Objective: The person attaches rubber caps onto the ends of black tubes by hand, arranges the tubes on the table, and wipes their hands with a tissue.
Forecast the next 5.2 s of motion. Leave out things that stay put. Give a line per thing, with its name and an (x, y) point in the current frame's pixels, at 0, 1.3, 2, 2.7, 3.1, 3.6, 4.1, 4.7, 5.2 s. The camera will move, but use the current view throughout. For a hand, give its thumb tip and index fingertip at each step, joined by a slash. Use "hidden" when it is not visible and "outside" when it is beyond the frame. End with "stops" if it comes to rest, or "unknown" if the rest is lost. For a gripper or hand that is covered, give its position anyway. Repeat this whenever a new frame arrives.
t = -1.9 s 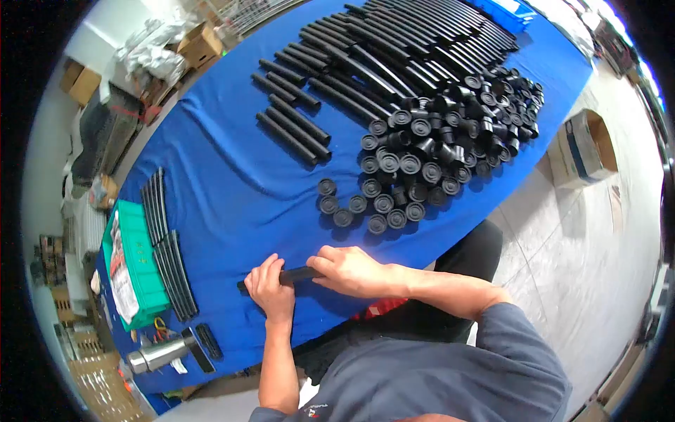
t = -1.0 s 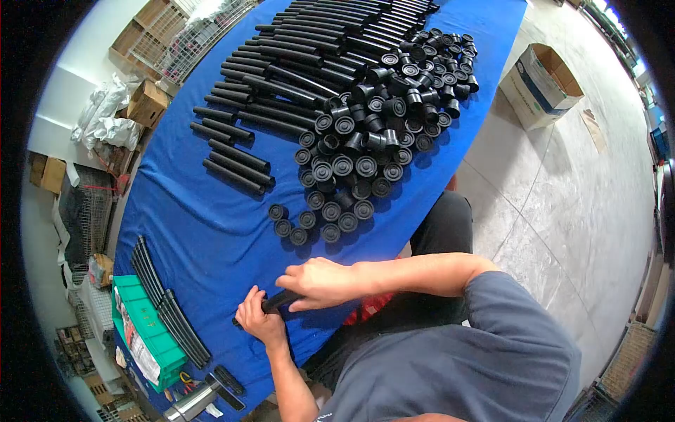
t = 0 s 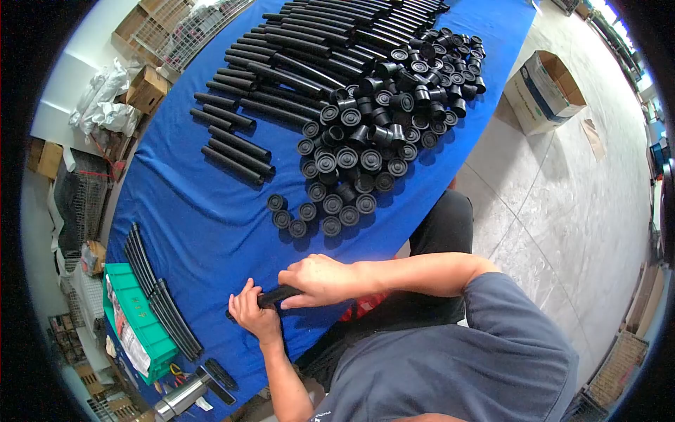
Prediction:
black tube with end cap: (269, 299) (269, 299) (267, 300) (268, 298) (260, 302) (248, 309) (255, 305) (258, 302) (264, 300)

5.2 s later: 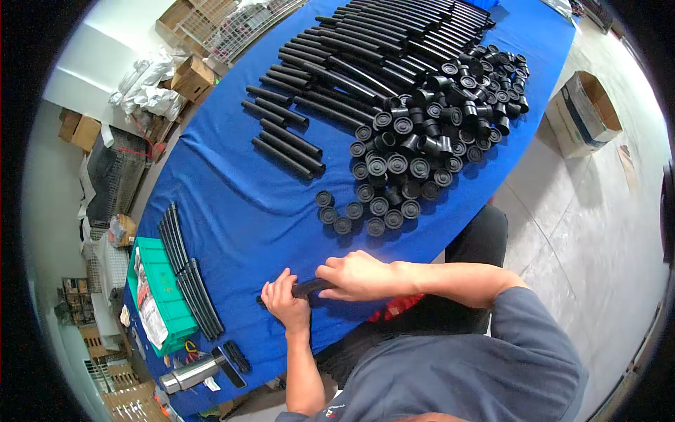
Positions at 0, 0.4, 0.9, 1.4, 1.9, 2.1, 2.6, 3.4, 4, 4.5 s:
black tube with end cap: (302, 289) (303, 289) (299, 286) (182, 213) (180, 220) (180, 222) (180, 224) stops
black tube: (283, 159) (283, 159) (283, 159) (283, 159) (283, 159) (283, 159) (283, 159) (282, 160) (251, 201) (242, 220)
pair of black tubes: (292, 146) (292, 146) (292, 146) (292, 146) (292, 146) (292, 146) (292, 146) (294, 149) (252, 187) (243, 207)
left hand: (295, 283)/(294, 279) (293, 283)/(294, 278) (295, 295)/(288, 284) (188, 223)/(179, 221) (182, 229)/(179, 229) (182, 232)/(179, 231) (183, 224)/(172, 224) (314, 134)/(270, 126) (269, 181)/(254, 167) (265, 192)/(243, 180)
right hand: (326, 296)/(332, 277) (327, 298)/(331, 278) (324, 285)/(319, 264) (327, 301)/(311, 269) (325, 296)/(311, 267) (326, 297)/(312, 268) (326, 296)/(313, 271) (335, 305)/(330, 286) stops

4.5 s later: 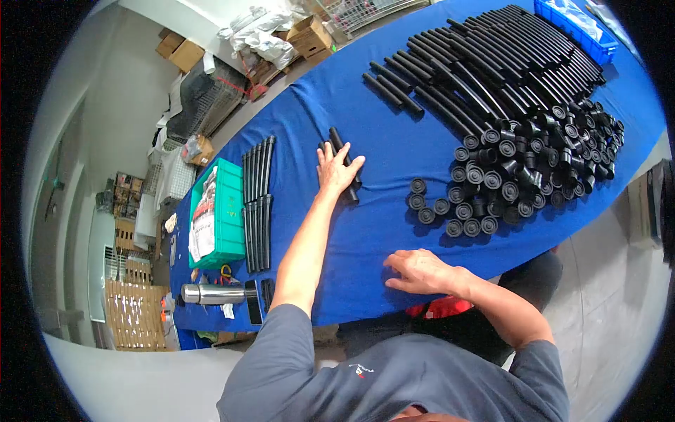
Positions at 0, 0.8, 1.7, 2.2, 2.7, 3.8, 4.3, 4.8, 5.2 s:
black tube: (333, 177) (331, 166) (331, 166) (331, 166) (331, 166) (338, 167) (338, 165) (344, 169) (338, 169)
pair of black tubes: (344, 165) (358, 149) (358, 149) (358, 149) (358, 149) (351, 160) stops
bunch of three black tubes: (392, 88) (387, 84) (387, 81) (383, 85) (376, 126) (371, 157) stops
left hand: (364, 161)/(346, 143) (414, 110)/(388, 80) (405, 104)/(401, 75) (400, 81)/(396, 78) (396, 133)/(393, 126) (386, 156)/(351, 141) (387, 153)/(356, 138) (369, 157)/(347, 144) (430, 182)/(414, 168)

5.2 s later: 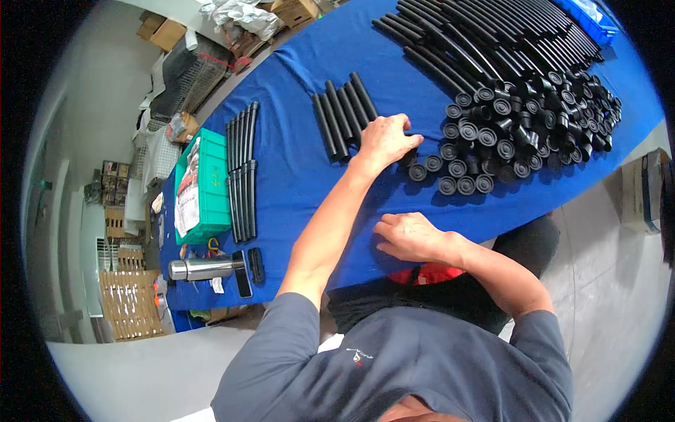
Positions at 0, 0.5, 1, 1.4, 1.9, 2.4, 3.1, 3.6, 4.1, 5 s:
black tube: (325, 128) (325, 128) (325, 128) (309, 139) (330, 215) (329, 212) (331, 214) (353, 229) (367, 245) (364, 245)
black rubber cap: (406, 139) (380, 181) (378, 180) (378, 180) (378, 180) (373, 184) (393, 199) (395, 204) stops
left hand: (420, 138)/(404, 125) (391, 186)/(383, 163) (324, 149)/(317, 129) (321, 145)/(313, 133) (343, 212)/(335, 204) (381, 195)/(379, 163) (363, 223)/(357, 193) (363, 243)/(360, 218) (368, 256)/(360, 234) (347, 255)/(355, 247)
right hand: (384, 247)/(385, 234) (378, 262)/(382, 248) (381, 259)/(383, 245) (379, 258)/(379, 244) (378, 259)/(390, 250) (383, 229)/(391, 219) (395, 212)/(384, 188) (371, 258)/(362, 212) (372, 254)/(364, 223) (372, 250)/(366, 229)

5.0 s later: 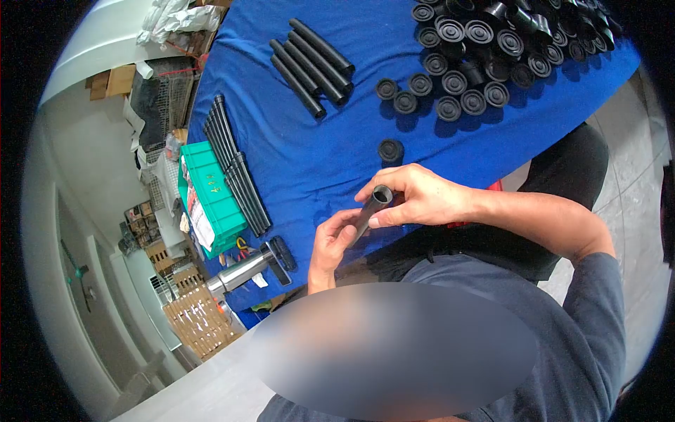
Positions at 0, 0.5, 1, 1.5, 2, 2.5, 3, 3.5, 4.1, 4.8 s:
black tube: (366, 215) (311, 235) (369, 220) (370, 223) (364, 218) (299, 213) (304, 187) (302, 189) (298, 190) (297, 186)
black rubber cap: (390, 151) (390, 151) (390, 151) (390, 151) (390, 151) (386, 152) (382, 154) (381, 155) (378, 159) (376, 158)
left hand: (353, 229)/(364, 212) (301, 241)/(311, 201) (362, 240)/(363, 213) (359, 238)/(367, 216) (344, 214)/(347, 210) (321, 209)/(319, 190) (338, 176)/(330, 160) (345, 173)/(337, 159) (347, 172)/(341, 158) (330, 173)/(327, 152)
right hand: (374, 222)/(361, 196) (379, 250)/(373, 233) (376, 237)/(354, 209) (375, 245)/(361, 223) (376, 226)/(377, 204) (373, 210)/(344, 163) (381, 168)/(375, 143) (376, 170)/(370, 147) (373, 173)/(365, 152) (369, 174)/(366, 150)

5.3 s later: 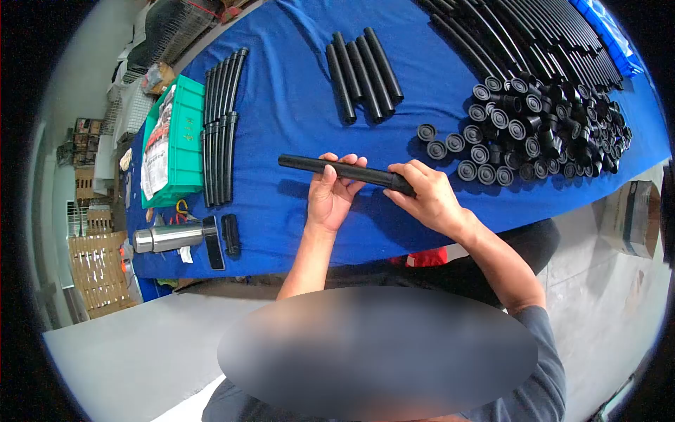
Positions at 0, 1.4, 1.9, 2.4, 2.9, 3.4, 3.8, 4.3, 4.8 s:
black tube: (340, 170) (349, 176) (354, 179) (352, 177) (354, 174) (346, 173) stops
left hand: (328, 167)/(334, 157) (330, 174)/(333, 160) (332, 176)/(335, 163) (342, 179)/(345, 162) (342, 177)/(347, 159) (346, 179)/(349, 162) (349, 178)/(351, 163) (348, 177)/(350, 160) (342, 173)/(347, 158)
right hand: (390, 193)/(392, 170) (389, 206)/(395, 188) (393, 206)/(401, 194) (387, 207)/(393, 189) (392, 203)/(395, 182) (387, 204)/(396, 197) (389, 205)/(392, 193) (388, 202)/(393, 184) (390, 202)/(394, 177)

